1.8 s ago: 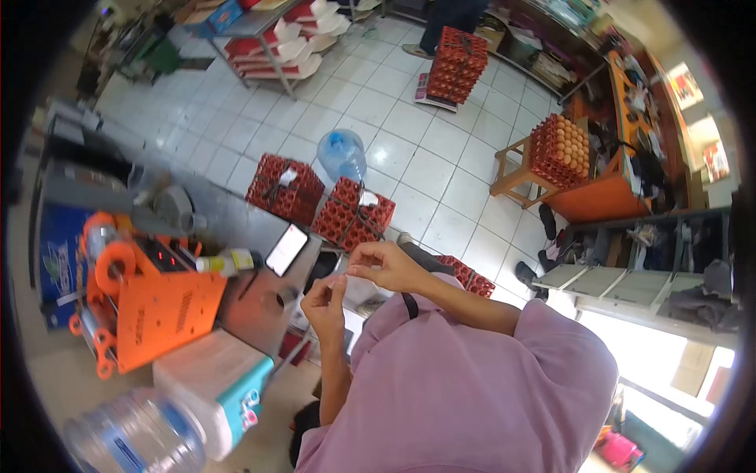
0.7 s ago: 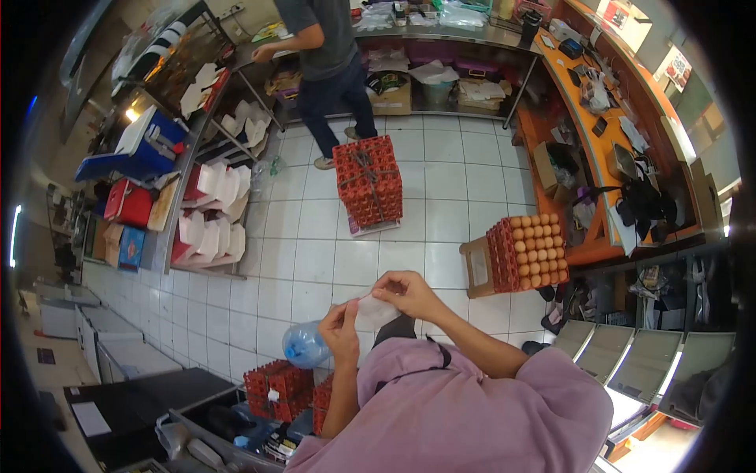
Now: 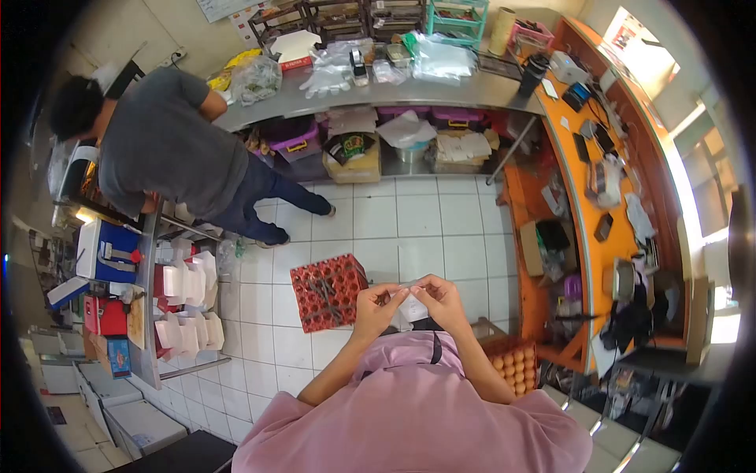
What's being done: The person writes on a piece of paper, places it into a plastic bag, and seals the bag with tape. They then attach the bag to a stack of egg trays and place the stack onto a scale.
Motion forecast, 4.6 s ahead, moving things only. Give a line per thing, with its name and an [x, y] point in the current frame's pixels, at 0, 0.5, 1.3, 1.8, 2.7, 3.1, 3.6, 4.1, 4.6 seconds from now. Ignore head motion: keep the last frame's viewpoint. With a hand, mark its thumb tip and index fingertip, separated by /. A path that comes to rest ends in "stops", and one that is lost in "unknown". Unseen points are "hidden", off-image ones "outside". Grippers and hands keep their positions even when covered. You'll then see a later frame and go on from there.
small clear plastic bag with paper note: [412, 306] [357, 150] [332, 85] [329, 83] [324, 87] [323, 87] [332, 75] stops
black tape dispenser: [358, 66] [358, 66] [356, 62] [358, 65] [355, 64] [350, 62] [336, 71] stops
left hand: [406, 293]/[405, 290] [339, 148]/[345, 151] [319, 85]/[323, 88] [315, 82]/[320, 86] [309, 87]/[315, 91] [308, 87]/[314, 91] [330, 73]/[329, 76] [332, 68]/[333, 67] [330, 73]/[332, 69]
right hand: [413, 290]/[414, 291] [353, 136]/[354, 139] [358, 60]/[360, 65] [358, 67]/[360, 69] [357, 64]/[358, 68] [356, 61]/[356, 63] [347, 63]/[347, 66] [351, 63]/[354, 67] [354, 61]/[354, 63]

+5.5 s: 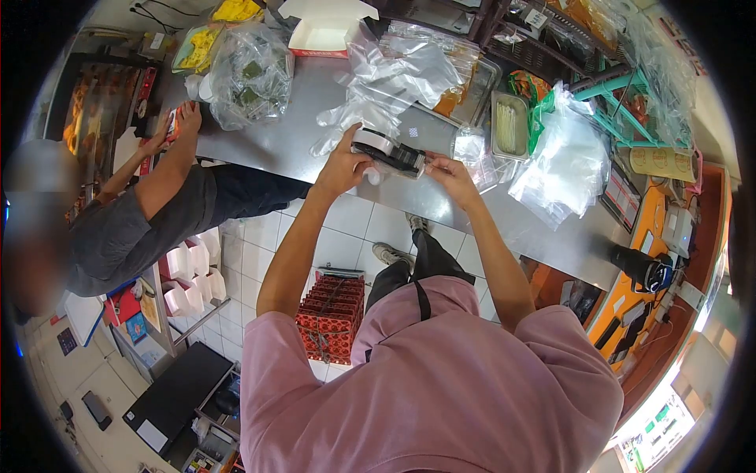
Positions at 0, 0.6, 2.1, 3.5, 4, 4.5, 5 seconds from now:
small clear plastic bag with paper note: [372, 175] [371, 175] [345, 460] [302, 472] [298, 470] [317, 438] [328, 368]
black tape dispenser: [387, 151] [386, 154] hidden [372, 205] [372, 205] [372, 205] hidden
strip of clear tape: hidden [427, 177] [332, 462] [291, 471] hidden hidden hidden
left hand: [369, 165]/[372, 158] [369, 169]/[369, 161] [339, 461]/[337, 454] outside/[290, 469] [288, 472]/[287, 469] [306, 435]/[307, 431] [314, 356]/[309, 352]
right hand: [427, 170]/[426, 172] [430, 173]/[426, 172] [329, 463]/[332, 459] [284, 471]/[286, 468] [287, 468]/[286, 464] [309, 432]/[309, 431] [324, 361]/[326, 360]

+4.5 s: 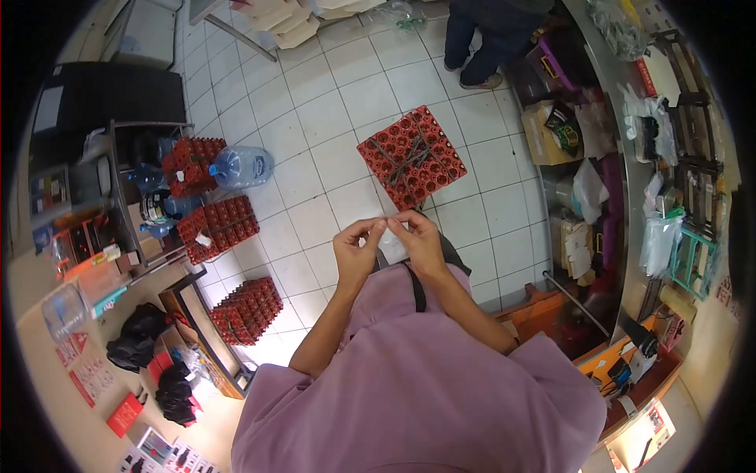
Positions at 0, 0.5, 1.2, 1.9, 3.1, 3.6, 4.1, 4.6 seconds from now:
small clear plastic bag with paper note: [392, 245] [417, 185] [427, 180] [420, 174] [420, 170] [420, 170] [421, 172] [422, 160]
left hand: [380, 223]/[381, 219] [402, 159]/[403, 150] [418, 152]/[416, 140] [406, 161]/[413, 159] [411, 154]/[412, 153] [416, 159]/[415, 160] stops
right hand: [389, 223]/[388, 222] [420, 173]/[420, 175] [428, 168]/[427, 170] [419, 161]/[418, 164] [418, 159]/[422, 160] [419, 159]/[422, 160] [424, 163]/[427, 164] [429, 156]/[433, 156]

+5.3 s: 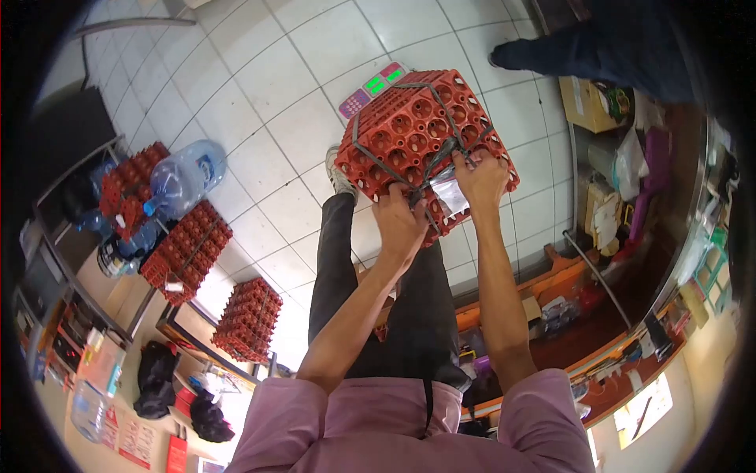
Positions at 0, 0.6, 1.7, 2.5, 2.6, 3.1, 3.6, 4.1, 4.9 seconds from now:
small clear plastic bag with paper note: [449, 194] [455, 200] [329, 261] [65, 171] [62, 146] [54, 132] [63, 144] [79, 148] [80, 153]
tied stack of red egg trays: [425, 148] [426, 147] [326, 184] [92, 118] [89, 111] [80, 121] [87, 135] [100, 139] [104, 142]
left hand: [424, 201]/[408, 188] [437, 208]/[405, 185] [264, 272]/[268, 235] [49, 216]/[57, 193] [45, 194]/[53, 179] [43, 170]/[52, 164] [59, 165]/[68, 165] [75, 164]/[82, 165] [111, 149]/[120, 142]
right hand: [457, 155]/[474, 160] [448, 165]/[458, 151] [313, 206]/[325, 210] [52, 140]/[55, 138] [54, 125]/[60, 117] [50, 131]/[55, 123] [59, 153]/[61, 144] [75, 155]/[77, 148] [62, 135]/[61, 129]

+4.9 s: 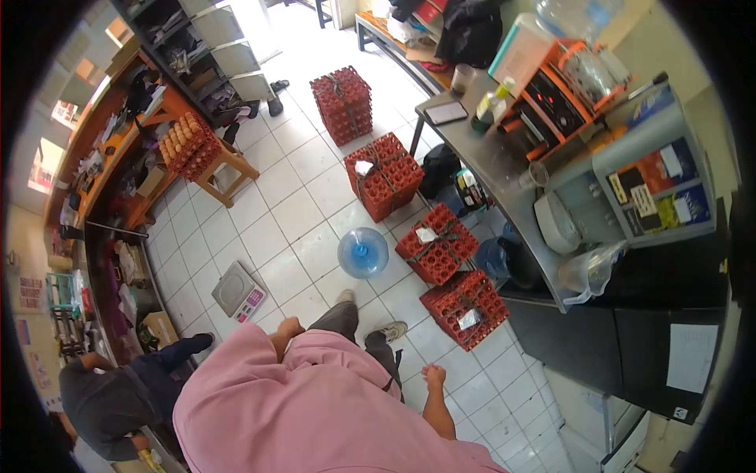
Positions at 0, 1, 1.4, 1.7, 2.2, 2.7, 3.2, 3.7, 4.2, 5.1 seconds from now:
left hand: [302, 330]/[296, 329] [245, 176]/[246, 179] [247, 143]/[247, 147] [257, 110]/[257, 113] [298, 109]/[296, 110] [295, 127]/[294, 129] [289, 125]/[289, 127] stops
right hand: [429, 361]/[427, 368] [336, 222]/[341, 227] [325, 92]/[331, 92] [328, 80]/[335, 76] [314, 82]/[320, 76] [308, 91]/[308, 85] [302, 105]/[307, 93] [305, 110]/[312, 101] [306, 115]/[316, 108] [311, 124]/[320, 118]

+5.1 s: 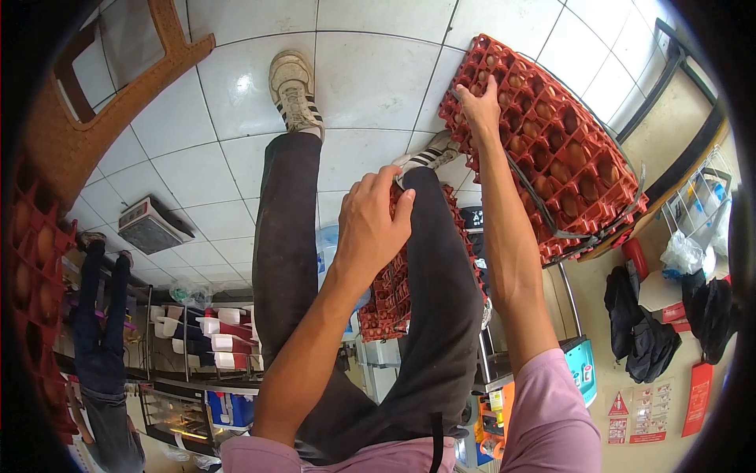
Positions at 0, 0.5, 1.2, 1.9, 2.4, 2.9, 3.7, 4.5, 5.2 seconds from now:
tied stack of red egg trays: [547, 148] [547, 148] [547, 148] [537, 157] [536, 148] [542, 142] [524, 155] [212, 276] [149, 299]
left hand: [408, 193]/[397, 174] [411, 189]/[400, 169] [470, 269]/[473, 254] [500, 391]/[502, 383] [439, 371]/[414, 354] [439, 356]/[406, 338] [374, 384]/[369, 376] [319, 383]/[324, 375] [349, 383]/[354, 380]
right hand: [461, 87]/[493, 79] [447, 68]/[471, 60] [608, 277]/[622, 269] [602, 260]/[615, 248] [589, 242]/[586, 232] [577, 244]/[580, 244] [542, 305]/[557, 280] [249, 427]/[247, 423] [171, 392]/[157, 383]

